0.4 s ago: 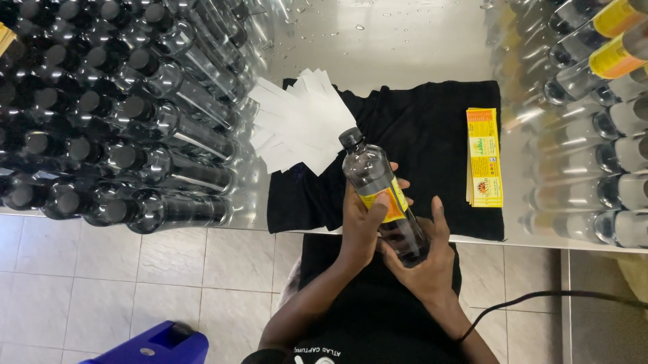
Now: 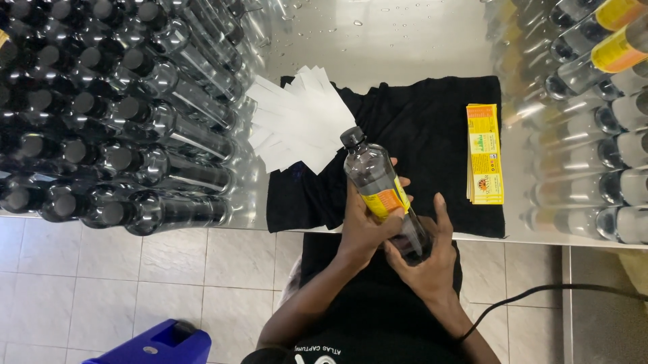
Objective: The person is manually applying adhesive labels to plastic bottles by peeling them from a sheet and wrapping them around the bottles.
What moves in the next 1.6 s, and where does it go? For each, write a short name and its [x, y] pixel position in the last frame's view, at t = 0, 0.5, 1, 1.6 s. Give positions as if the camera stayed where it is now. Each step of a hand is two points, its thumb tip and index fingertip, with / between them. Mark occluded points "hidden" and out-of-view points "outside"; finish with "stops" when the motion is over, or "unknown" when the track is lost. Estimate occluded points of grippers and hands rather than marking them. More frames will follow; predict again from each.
clear plastic bottle with black cap and yellow label: [385, 198] [377, 199] [386, 197] [407, 197]
left hand: [404, 213]/[380, 160] [389, 196]/[374, 166] [415, 208]/[385, 163] [408, 220]/[400, 161]
right hand: [387, 247]/[437, 201] [381, 248]/[436, 203] [388, 245]/[442, 206] [394, 240]/[426, 191]

